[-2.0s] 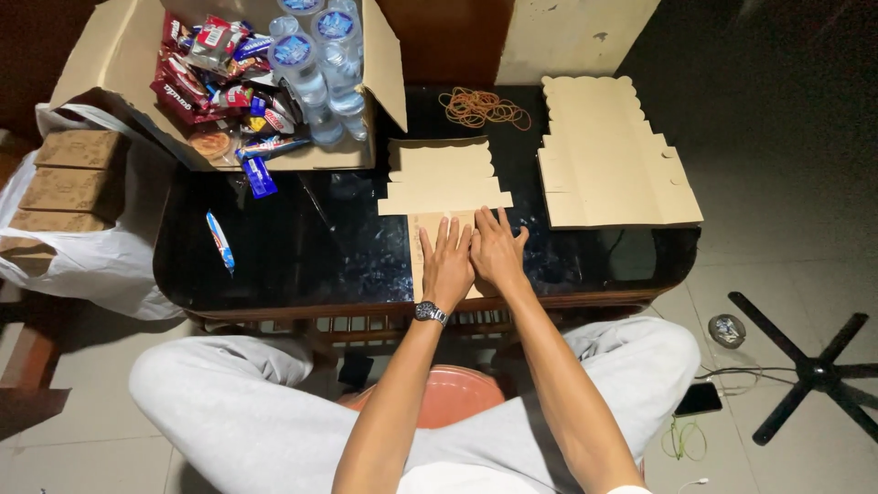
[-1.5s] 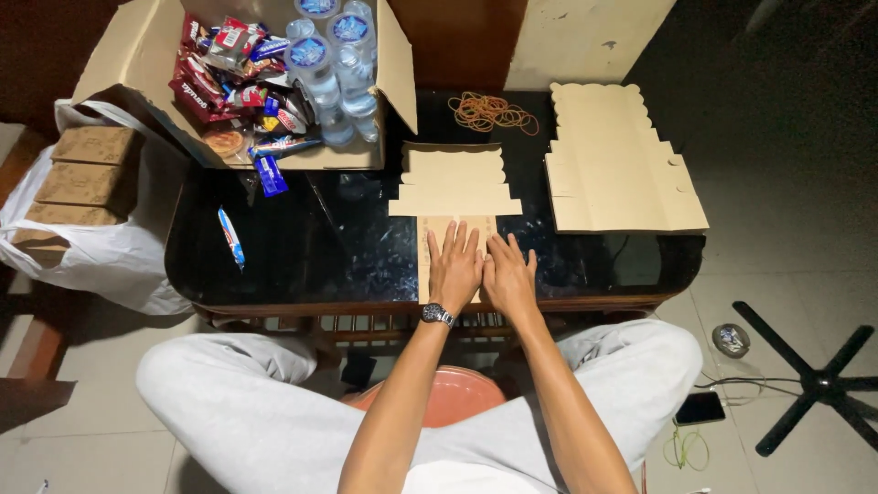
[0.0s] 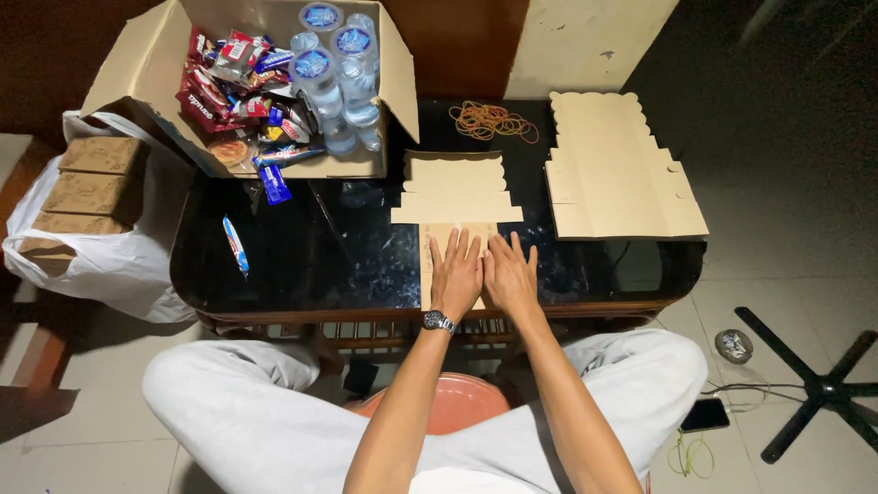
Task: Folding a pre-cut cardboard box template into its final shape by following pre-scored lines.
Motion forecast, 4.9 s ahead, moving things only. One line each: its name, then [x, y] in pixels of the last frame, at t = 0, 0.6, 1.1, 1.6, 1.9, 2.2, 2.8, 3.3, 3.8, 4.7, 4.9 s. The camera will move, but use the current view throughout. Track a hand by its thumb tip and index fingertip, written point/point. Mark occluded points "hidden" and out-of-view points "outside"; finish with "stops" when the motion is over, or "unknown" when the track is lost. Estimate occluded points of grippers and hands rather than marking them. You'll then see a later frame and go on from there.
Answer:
left hand: [481, 261]/[479, 239] [466, 276]/[472, 262] [433, 266]/[407, 246] [436, 259]/[410, 235] [435, 257]/[394, 230] [436, 258]/[406, 228] [436, 259]/[433, 235] [432, 259]/[421, 238] [429, 240]/[422, 216] [435, 261]/[426, 238] [431, 251]/[424, 228]
right hand: [485, 253]/[489, 240] [463, 231]/[464, 220] [442, 245]/[456, 223] [441, 244]/[453, 223] [441, 245]/[453, 223] [441, 245]/[452, 223] [440, 247]/[447, 215] [439, 247]/[443, 228] stops

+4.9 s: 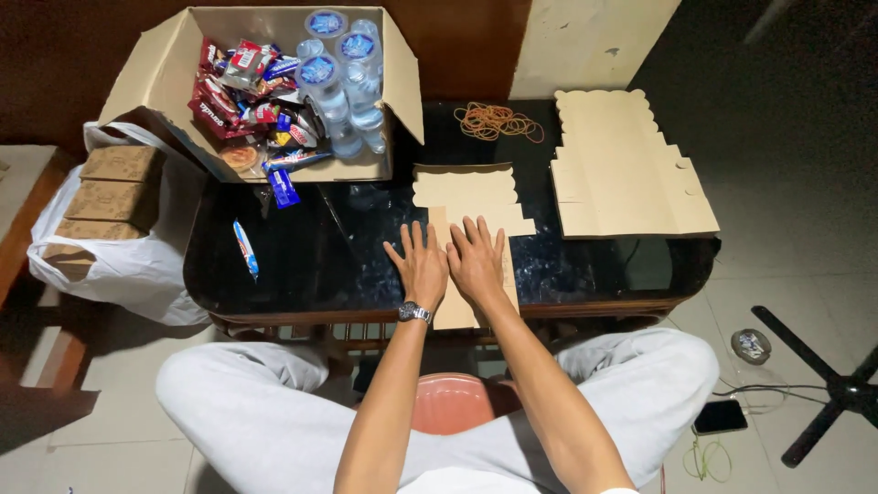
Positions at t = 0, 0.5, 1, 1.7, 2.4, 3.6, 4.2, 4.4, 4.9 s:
left hand: [438, 252]/[431, 229] [446, 230]/[438, 214] [504, 232]/[501, 217] [506, 240]/[503, 220] [507, 241]/[499, 218] [496, 244]/[494, 220] [499, 241]/[493, 221] [497, 242]/[493, 221] [491, 246]/[494, 223]
right hand: [448, 246]/[452, 228] [452, 247]/[452, 227] [522, 225]/[522, 207] [509, 231]/[528, 226] [517, 228]/[506, 221] [500, 221]/[498, 210] [499, 237]/[500, 226] [496, 221]/[499, 214] [499, 224]/[500, 225]

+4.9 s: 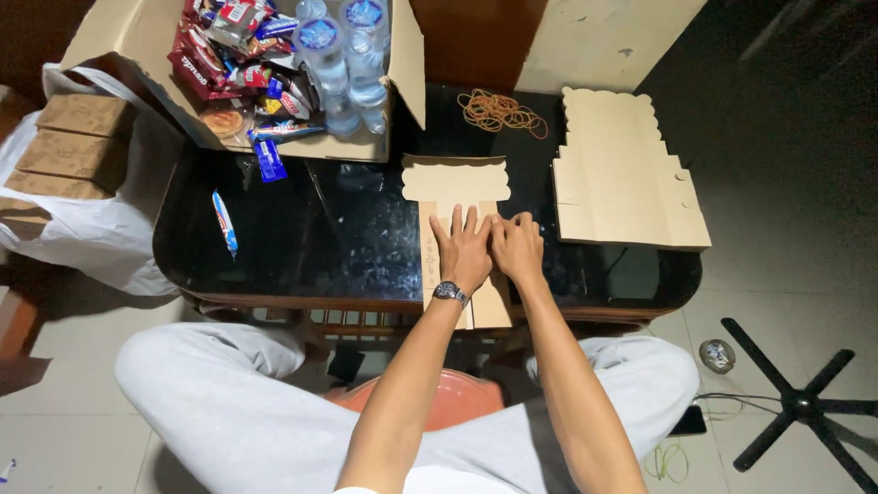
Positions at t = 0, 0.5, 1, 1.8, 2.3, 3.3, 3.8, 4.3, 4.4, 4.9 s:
scalloped brown cardboard box template: [461, 237] [479, 254] [441, 276] [444, 247] stops
left hand: [486, 242]/[491, 218] [493, 237]/[479, 234] [430, 258]/[410, 250] [385, 309]/[387, 285] [380, 297]/[379, 284] [417, 305]/[415, 289] [366, 308]/[364, 291] stops
right hand: [496, 220]/[496, 221] [491, 264]/[501, 252] [426, 314]/[438, 286] [441, 274]/[448, 251] [412, 286]/[416, 272] [411, 280]/[414, 275] [411, 280]/[413, 275] [372, 312]/[367, 297] [370, 310]/[367, 297] [384, 298]/[388, 295]

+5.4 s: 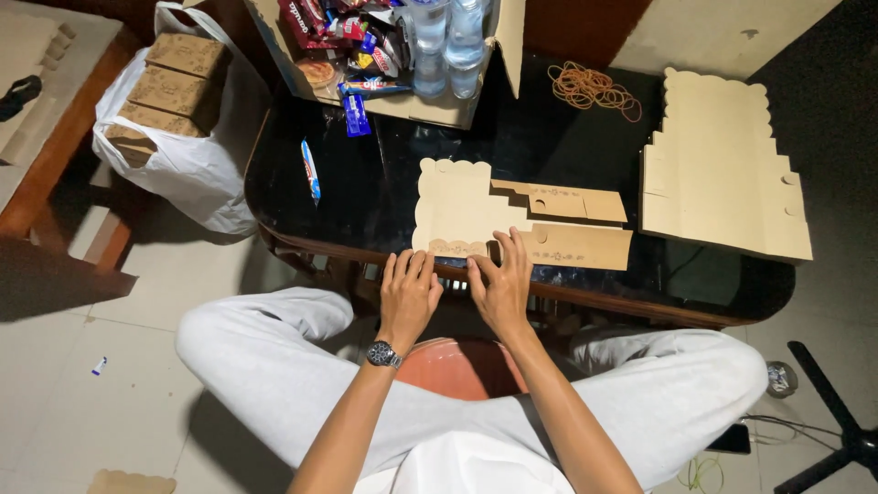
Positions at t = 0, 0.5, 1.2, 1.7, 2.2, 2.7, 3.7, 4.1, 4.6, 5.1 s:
scalloped brown cardboard box template: [521, 220] [522, 221] [522, 220] [523, 216] [521, 218] [514, 214] [525, 184] [529, 177] [535, 179] [541, 179]
left hand: [434, 275]/[432, 256] [455, 281]/[453, 256] [422, 272]/[432, 252] [429, 251]/[427, 246] [423, 250]/[423, 247] [444, 271]/[433, 270] [465, 275]/[459, 256] [483, 265]/[465, 243] [498, 266]/[501, 244] [491, 263]/[497, 243]
right hand: [471, 262]/[473, 262] [484, 261]/[486, 262] [483, 267]/[488, 259] [485, 263]/[492, 254] [484, 263]/[491, 254] [482, 262]/[492, 257] [544, 239]/[549, 222] [547, 240]/[564, 216] [532, 255]/[541, 226] [495, 264]/[497, 239]

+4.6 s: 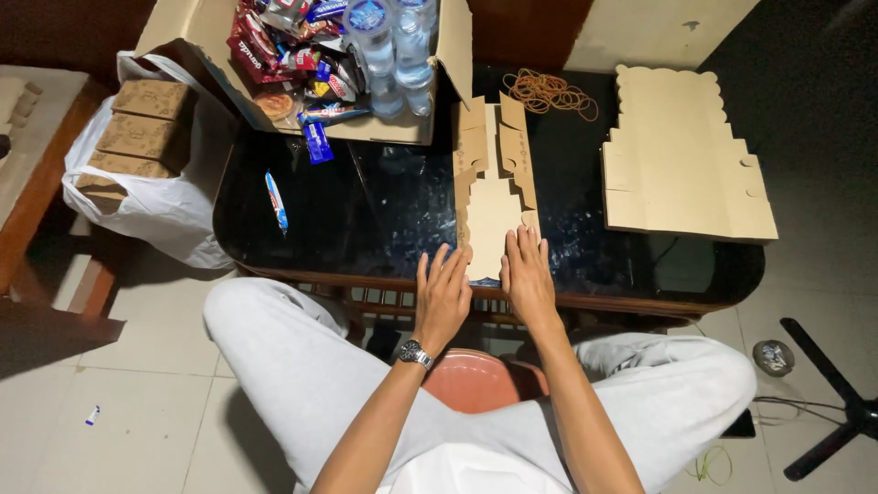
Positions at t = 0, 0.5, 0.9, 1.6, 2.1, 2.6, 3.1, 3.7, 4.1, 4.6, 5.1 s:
left hand: [468, 277]/[468, 254] [461, 274]/[465, 254] [461, 246]/[461, 227] [450, 263]/[460, 244] [453, 287]/[463, 270] [450, 285]/[441, 262] [463, 296]/[463, 272] [459, 288]/[462, 264] [467, 289]/[467, 267] [463, 287]/[464, 280] [466, 290]/[466, 282]
right hand: [502, 261]/[509, 232] [466, 275]/[466, 249] [467, 274]/[466, 248] [466, 272]/[466, 248] [466, 272]/[466, 248] [466, 269]/[467, 245] [475, 265]/[468, 245] [467, 268]/[470, 244] [468, 271]/[470, 246] [526, 296]/[527, 266] [537, 292]/[529, 281]

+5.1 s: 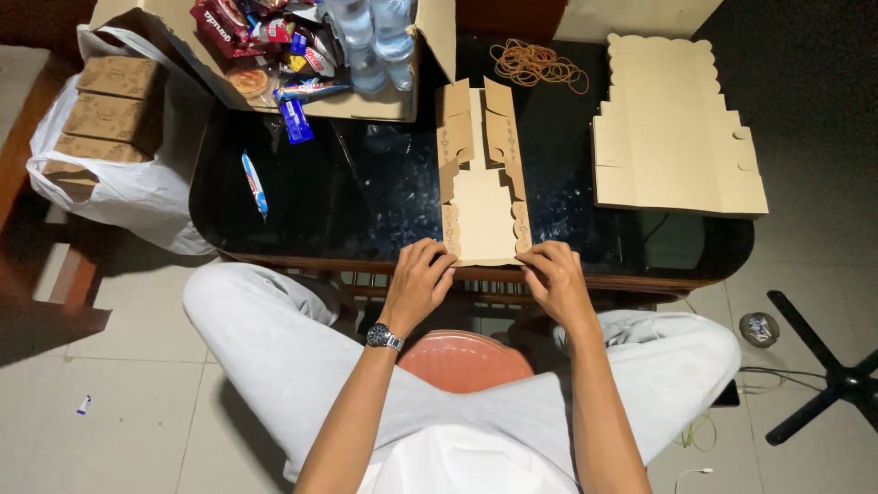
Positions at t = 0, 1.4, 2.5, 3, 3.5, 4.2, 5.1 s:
left hand: [452, 270]/[453, 263] [452, 254]/[453, 251] [447, 248]/[446, 243] [441, 249]/[440, 249] [447, 252]/[444, 249] [445, 263]/[447, 260] [445, 264]/[446, 261]
right hand: [525, 270]/[517, 259] [521, 262]/[523, 255] [525, 246]/[526, 243] [526, 249]/[526, 243] [527, 250]/[527, 241] [535, 257]/[535, 249] [532, 253]/[534, 243]

